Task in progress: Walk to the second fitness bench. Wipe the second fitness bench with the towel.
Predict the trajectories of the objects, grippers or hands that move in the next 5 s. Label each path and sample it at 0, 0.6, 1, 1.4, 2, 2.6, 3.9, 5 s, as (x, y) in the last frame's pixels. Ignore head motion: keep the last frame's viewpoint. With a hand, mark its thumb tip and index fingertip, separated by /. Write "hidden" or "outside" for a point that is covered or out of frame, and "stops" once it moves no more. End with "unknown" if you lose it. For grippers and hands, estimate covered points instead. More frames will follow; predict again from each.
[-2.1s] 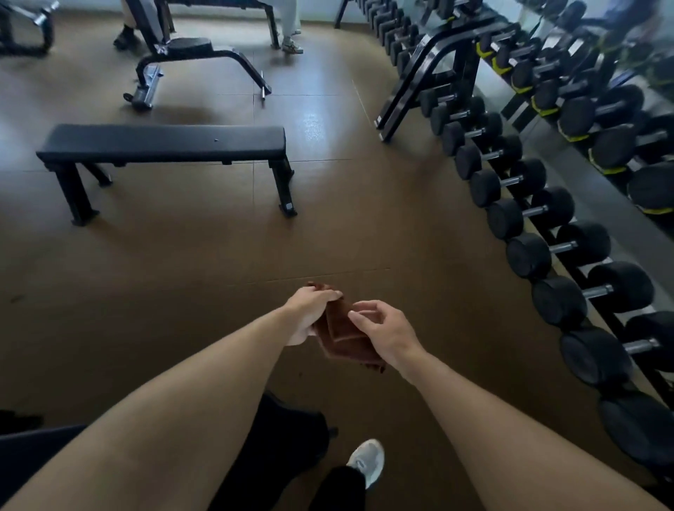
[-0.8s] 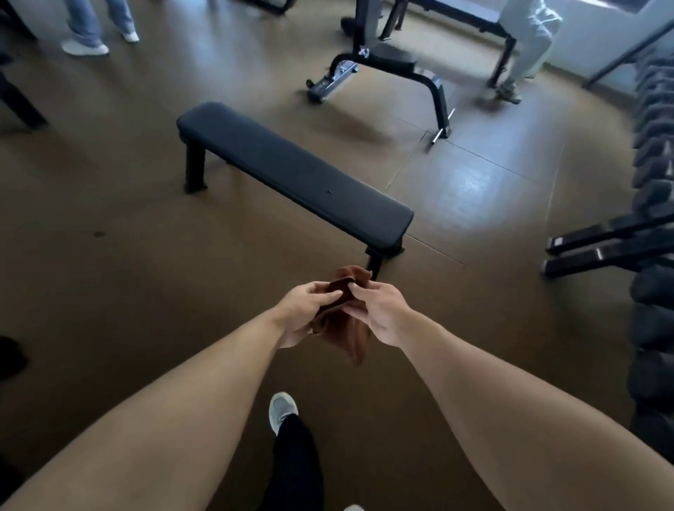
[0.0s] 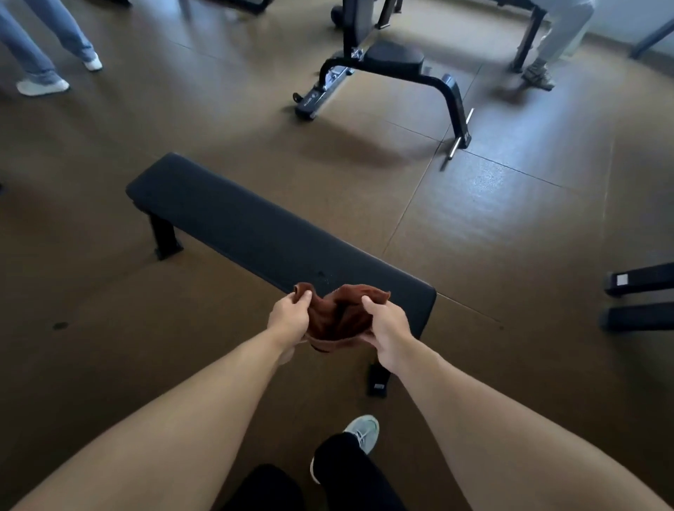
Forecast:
brown towel: (339, 314) (358, 277) (360, 237) (347, 292) (349, 285) (344, 300) (383, 292) (389, 279)
left hand: (306, 289)/(306, 292) (310, 251)/(310, 252) (313, 223)/(313, 217) (296, 301)/(300, 300) (322, 300)/(334, 272) (315, 298)/(329, 295) (374, 296)/(383, 279) (387, 278)/(393, 260)
right hand: (364, 296)/(361, 297) (411, 279)/(417, 279) (405, 261)/(414, 255) (374, 337)/(380, 335) (352, 312)/(367, 285) (356, 319)/(356, 311) (368, 309)/(380, 295) (385, 293)/(395, 279)

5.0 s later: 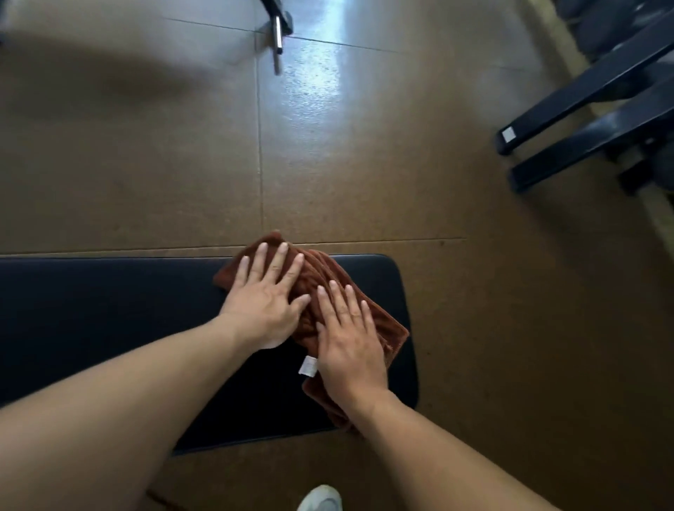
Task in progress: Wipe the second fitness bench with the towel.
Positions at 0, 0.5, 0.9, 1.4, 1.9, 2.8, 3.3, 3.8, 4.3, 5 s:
brown towel: (314, 290) (380, 324) (117, 351) outside outside outside outside outside outside outside
left hand: (308, 289)/(298, 247) (368, 338)/(374, 297) (89, 373)/(106, 322) outside outside outside outside outside outside outside
right hand: (323, 321)/(325, 285) (363, 378)/(377, 342) (88, 422)/(113, 372) outside outside/(3, 311) outside outside outside outside outside

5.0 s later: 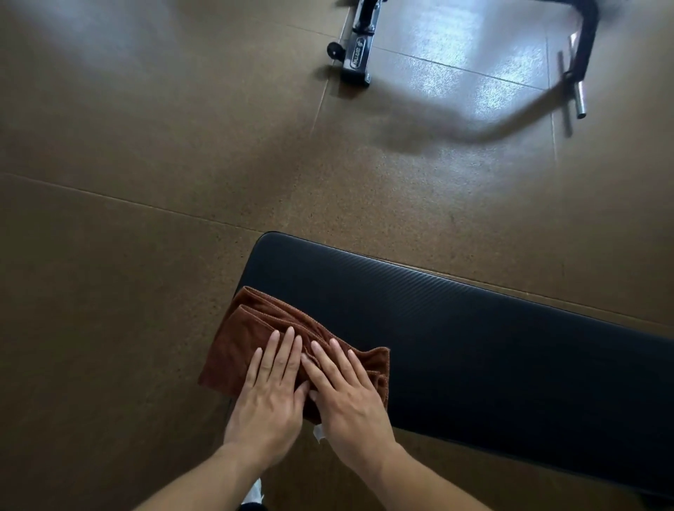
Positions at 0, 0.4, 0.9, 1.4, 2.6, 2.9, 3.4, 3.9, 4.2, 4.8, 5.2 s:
brown towel: (299, 329) (380, 290) (559, 320) (418, 339) (601, 389) (668, 402) (506, 366) (572, 334) outside outside outside
left hand: (302, 379)/(293, 339) (381, 320)/(372, 280) (564, 343)/(560, 305) (422, 384)/(417, 340) (608, 428)/(594, 382) outside (517, 407)/(494, 359) (566, 358)/(557, 320) outside outside outside
right hand: (314, 392)/(307, 352) (386, 329)/(381, 296) (571, 350)/(564, 321) (429, 389)/(424, 352) (629, 442)/(613, 405) outside (518, 415)/(502, 374) (589, 379)/(579, 338) outside outside outside

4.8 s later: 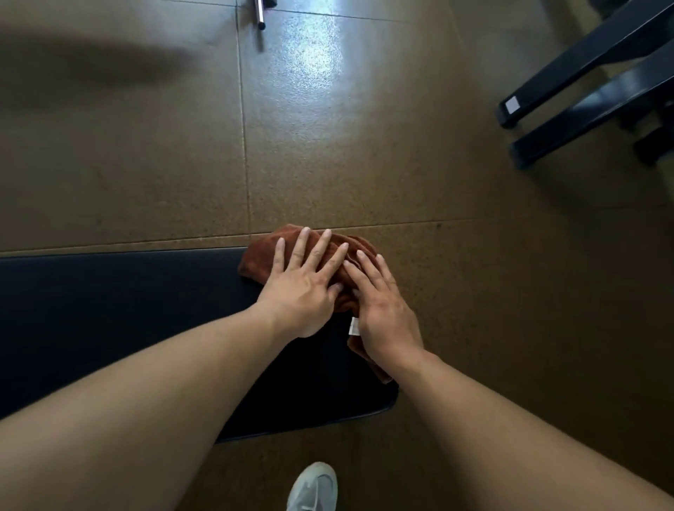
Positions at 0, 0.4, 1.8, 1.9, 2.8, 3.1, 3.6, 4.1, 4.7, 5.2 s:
brown towel: (345, 263) (322, 331) (36, 351) (124, 334) (339, 268) (208, 267) outside outside outside outside
left hand: (341, 279)/(344, 238) (326, 385)/(335, 335) (13, 402)/(37, 339) (108, 380)/(122, 324) (335, 294)/(340, 252) (210, 305)/(208, 259) outside outside outside outside
right hand: (357, 290)/(346, 257) (340, 398)/(340, 358) (78, 398)/(50, 358) (153, 381)/(134, 342) (353, 296)/(346, 268) (220, 305)/(213, 269) outside outside outside outside

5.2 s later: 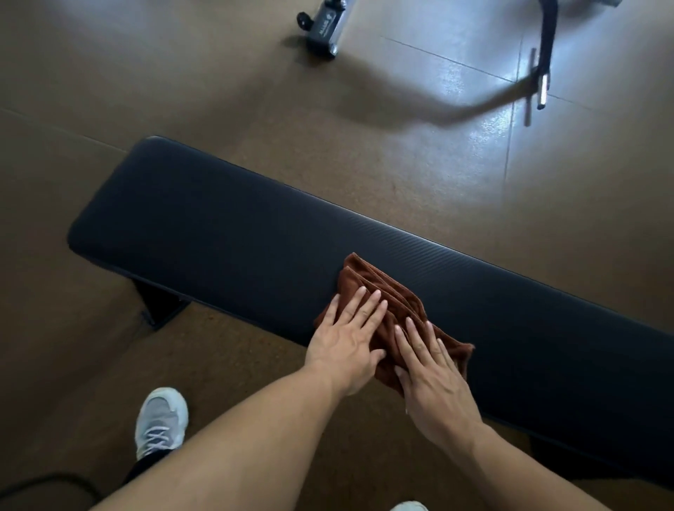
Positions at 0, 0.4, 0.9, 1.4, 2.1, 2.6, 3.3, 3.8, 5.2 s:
brown towel: (392, 314) (153, 235) (171, 176) (377, 257) (424, 358) (364, 330) (606, 344) outside (500, 327)
left hand: (386, 345)/(384, 296) (152, 265)/(140, 225) (168, 186)/(164, 153) (371, 274)/(372, 231) (424, 396)/(417, 345) (354, 342)/(350, 301) (594, 346)/(594, 311) outside (491, 333)/(493, 298)
right hand: (399, 363)/(401, 323) (165, 270)/(159, 237) (186, 195)/(186, 166) (387, 282)/(392, 252) (430, 392)/(432, 357) (378, 362)/(377, 322) (628, 364)/(622, 332) outside (516, 351)/(509, 316)

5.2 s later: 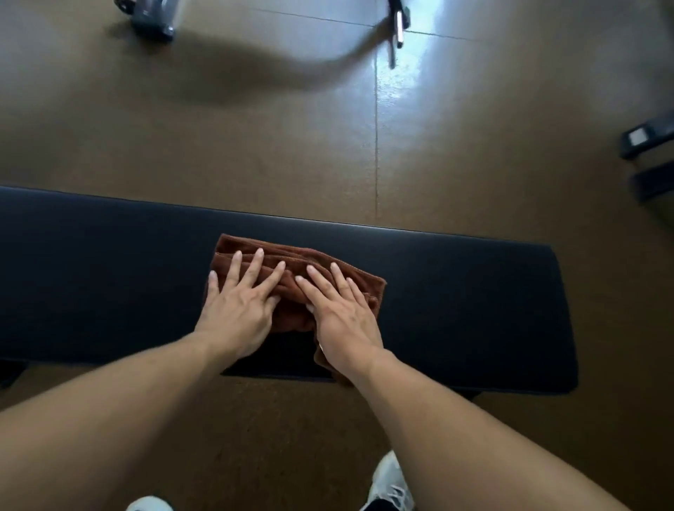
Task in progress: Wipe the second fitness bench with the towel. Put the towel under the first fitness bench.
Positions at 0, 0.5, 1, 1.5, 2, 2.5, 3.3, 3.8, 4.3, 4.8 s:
brown towel: (293, 282) (480, 263) (532, 316) (289, 321) outside outside outside outside outside outside
left hand: (281, 292)/(282, 254) (469, 264)/(471, 233) (523, 328)/(537, 299) (266, 349)/(279, 309) outside outside outside outside outside unknown
right hand: (315, 303)/(300, 268) (504, 274)/(490, 246) (551, 356)/(547, 324) (303, 371)/(294, 335) outside outside outside outside outside unknown

